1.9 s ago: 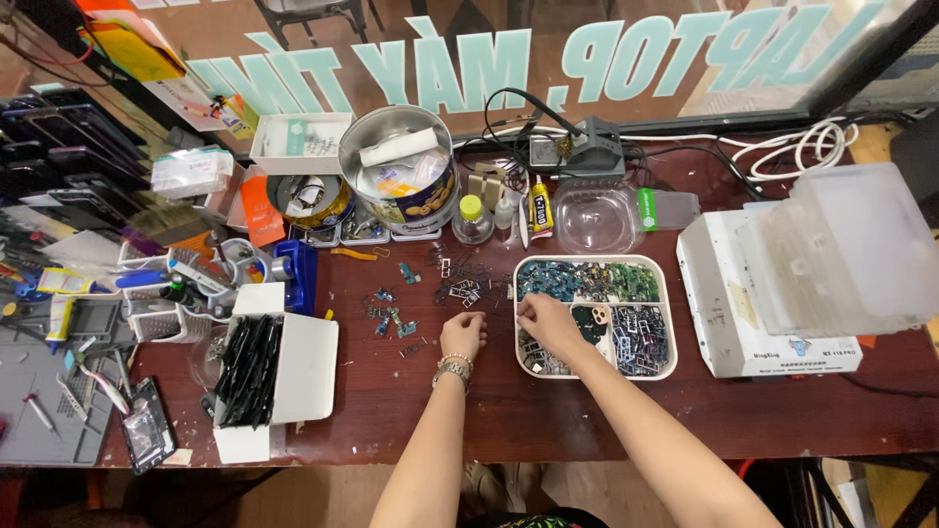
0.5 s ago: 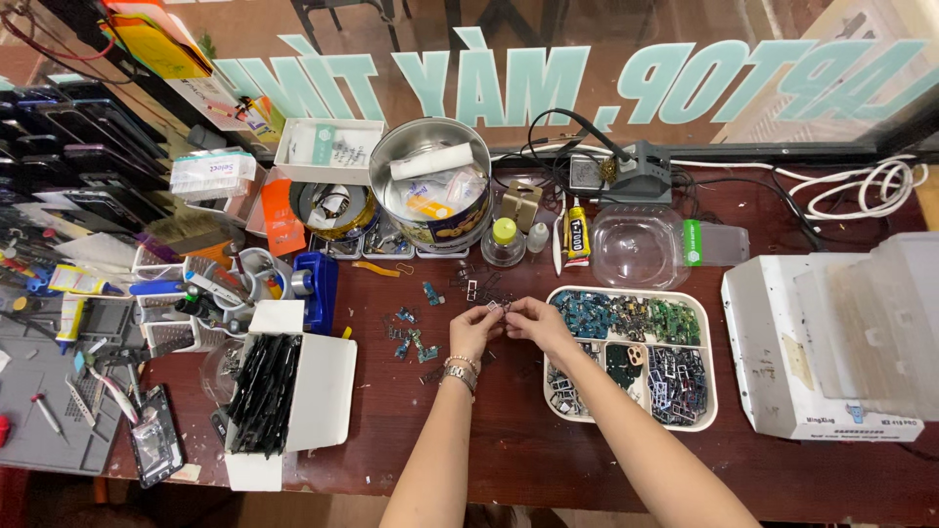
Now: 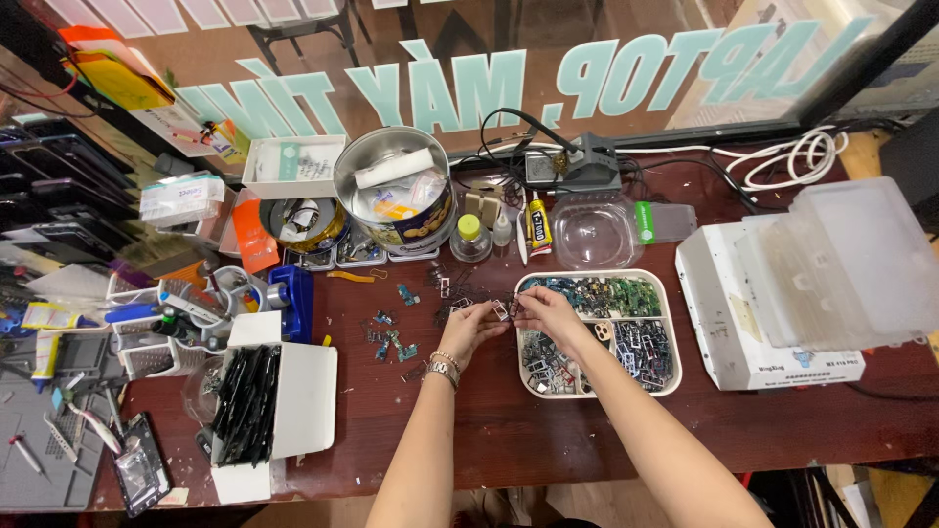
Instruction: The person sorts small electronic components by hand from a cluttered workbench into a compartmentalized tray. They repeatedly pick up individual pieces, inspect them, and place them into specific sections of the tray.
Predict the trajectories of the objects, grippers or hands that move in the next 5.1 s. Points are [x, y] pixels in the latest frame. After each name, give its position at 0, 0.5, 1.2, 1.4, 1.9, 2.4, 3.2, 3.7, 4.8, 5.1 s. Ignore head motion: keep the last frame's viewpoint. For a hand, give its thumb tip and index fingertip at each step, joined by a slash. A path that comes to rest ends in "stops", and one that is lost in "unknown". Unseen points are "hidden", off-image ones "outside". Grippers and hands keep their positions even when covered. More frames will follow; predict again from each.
silver SIM tray: [502, 311] [552, 328] [652, 330] hidden hidden hidden hidden hidden hidden hidden
dark SIM tray: hidden hidden hidden hidden hidden [457, 349] [465, 347] [464, 349] [627, 342] hidden
left hand: [490, 305]/[500, 308] [548, 341]/[543, 334] [610, 341]/[616, 331] [573, 328]/[576, 322] [492, 319]/[497, 315] [431, 326]/[435, 321] [455, 340]/[458, 337] [458, 345]/[459, 342] [603, 331]/[603, 326] [599, 333]/[605, 330]
right hand: [523, 298]/[518, 302] [559, 331]/[557, 330] [651, 333]/[658, 321] [625, 332]/[628, 321] [535, 319]/[535, 311] [489, 336]/[491, 319] [482, 329]/[481, 322] [484, 342]/[484, 331] [627, 342]/[629, 337] [633, 334]/[644, 318]

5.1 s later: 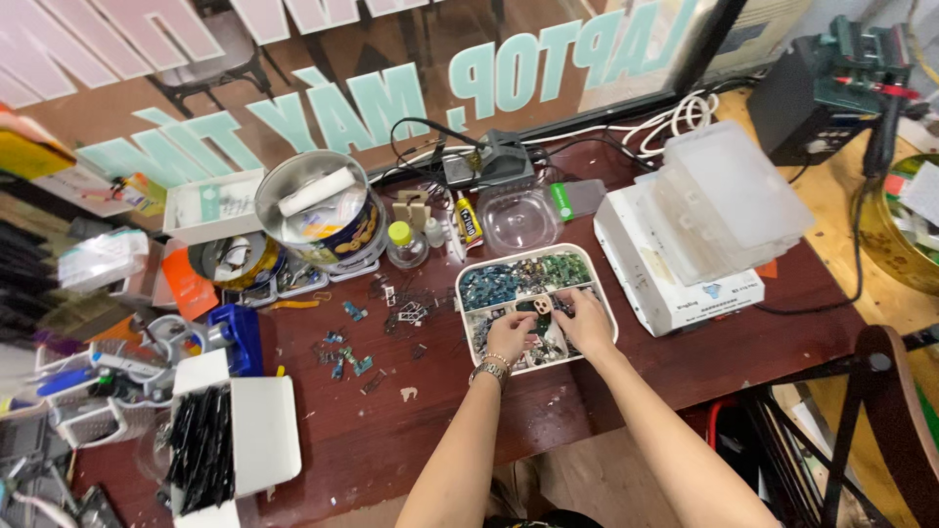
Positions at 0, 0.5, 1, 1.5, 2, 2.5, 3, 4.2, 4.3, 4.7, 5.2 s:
small teal circuit board: [362, 365] [362, 365] [365, 364] [367, 362] [369, 361] [408, 330] [464, 319] [488, 283] hidden hidden hidden
left hand: [530, 320]/[535, 316] [413, 341]/[418, 338] [359, 376]/[353, 364] [364, 368]/[355, 363] [372, 360]/[369, 358] [407, 337]/[403, 336] [462, 328]/[459, 323] [475, 321]/[475, 293] [472, 325]/[471, 293] [456, 311]/[446, 284] [374, 335]/[372, 334]
right hand: [555, 313]/[562, 296] [427, 339]/[426, 325] [408, 341]/[406, 335] [401, 353]/[406, 342] [388, 346]/[393, 340] [419, 323]/[418, 321] [476, 320]/[477, 308] [497, 289]/[497, 276] [488, 296]/[485, 285] [463, 284]/[463, 277] [399, 328]/[399, 316]

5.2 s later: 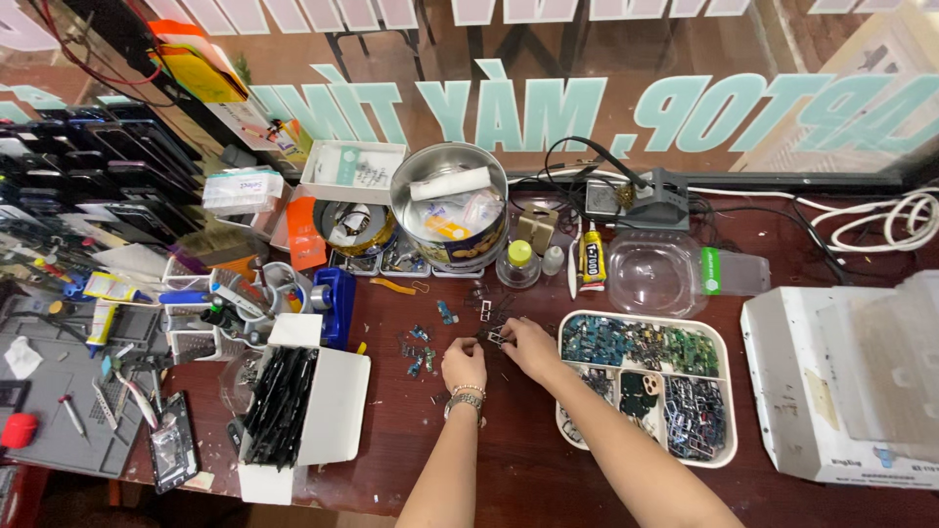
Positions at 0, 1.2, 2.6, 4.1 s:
blue L-shaped circuit board: [446, 312] [508, 328] hidden hidden
white SIM tray: [494, 337] hidden [621, 361] hidden
left hand: [476, 344]/[474, 341] [503, 335]/[502, 330] [614, 362]/[610, 364] [541, 361]/[545, 358]
right hand: [506, 349]/[509, 336] [520, 330]/[518, 327] [628, 373]/[624, 363] [560, 363]/[562, 351]

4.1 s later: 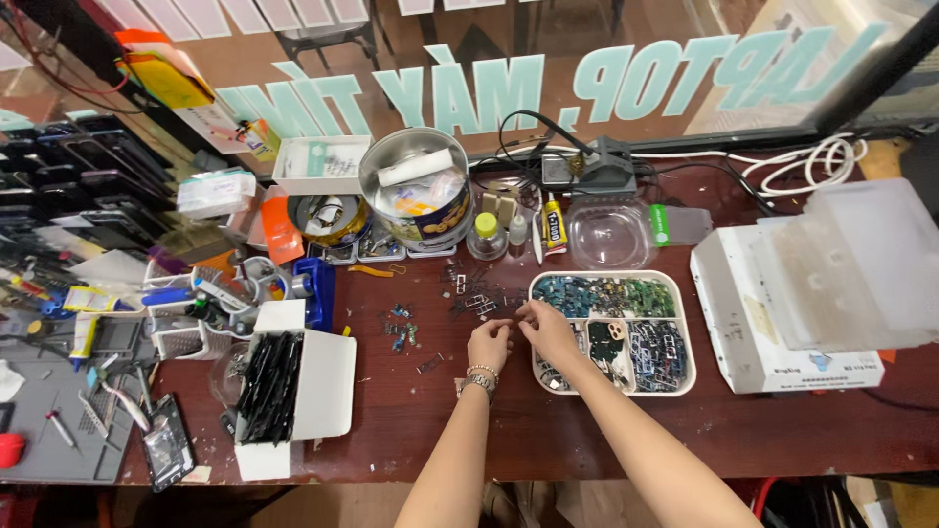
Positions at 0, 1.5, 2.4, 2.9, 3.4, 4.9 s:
small metal SIM tray: hidden [460, 306] [554, 334] [596, 342] [649, 333] hidden
left hand: [507, 327]/[511, 324] [437, 301]/[429, 295] [548, 336]/[547, 330] [571, 341]/[573, 338] [605, 351]/[610, 346] [404, 345]/[394, 345]
right hand: [522, 324]/[523, 313] [464, 308]/[468, 306] [557, 331]/[557, 334] [602, 336]/[595, 335] [650, 339]/[649, 327] [470, 356]/[471, 344]

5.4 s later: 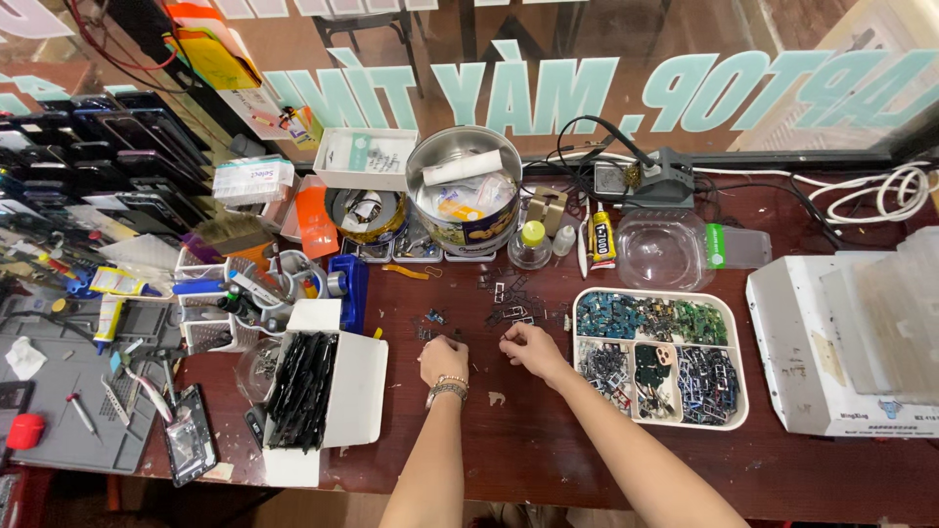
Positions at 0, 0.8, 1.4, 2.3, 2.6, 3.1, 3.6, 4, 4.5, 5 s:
small green circuit board: [456, 340] [628, 321] [727, 314] hidden hidden hidden hidden hidden hidden hidden
light-edged SIM tray: hidden hidden hidden hidden hidden hidden hidden [519, 319] [526, 319] [538, 302]
left hand: [459, 344]/[454, 347] [620, 326]/[616, 320] [684, 339]/[700, 323] [666, 348]/[675, 343] [608, 336]/[616, 331] [512, 332]/[512, 328] [441, 318]/[433, 318] [448, 315]/[438, 312] [502, 317]/[499, 311] [518, 312]/[516, 309]
right hand: [502, 345]/[504, 343] [636, 321]/[640, 316] [724, 318]/[726, 317] [707, 350]/[712, 335] [625, 336]/[626, 324] [538, 335]/[539, 324] [521, 326]/[523, 315] [526, 328]/[528, 317] [536, 325]/[538, 310] [537, 310]/[536, 307]

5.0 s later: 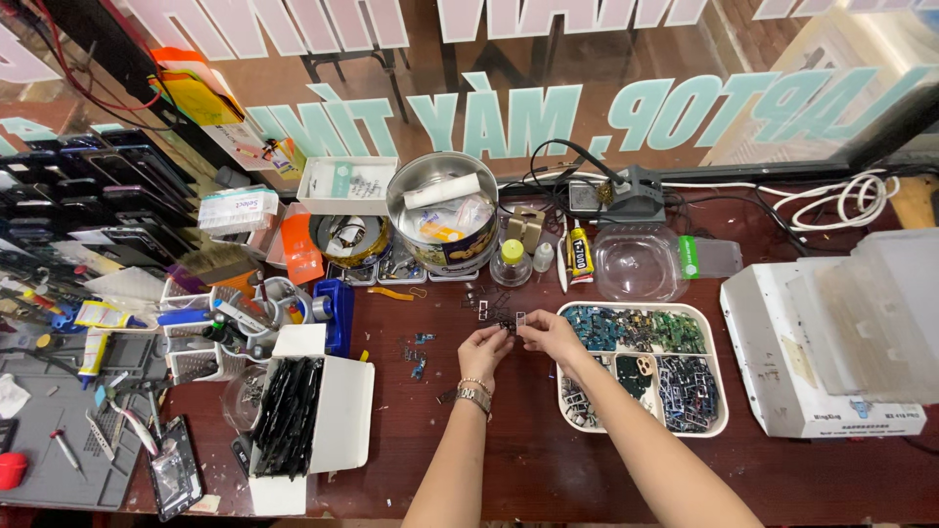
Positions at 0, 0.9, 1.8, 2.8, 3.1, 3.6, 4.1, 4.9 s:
light-edged SIM tray: [521, 321] [586, 367] [687, 380] hidden hidden hidden hidden hidden
thin gray SIM tray: hidden hidden hidden hidden hidden [508, 321] [495, 341] [581, 353]
left hand: [502, 332]/[501, 329] [581, 372]/[577, 368] [656, 384]/[662, 383] [496, 347]/[495, 345] [469, 346]/[468, 345] [498, 338]/[498, 319] [486, 345]/[486, 337] [576, 354]/[574, 349]
right hand: [521, 329]/[519, 327] [595, 368]/[593, 362] [687, 395]/[693, 380] [532, 349]/[532, 340] [509, 347]/[513, 338] [518, 329]/[517, 319] [506, 338]/[510, 328] [588, 358]/[589, 358]

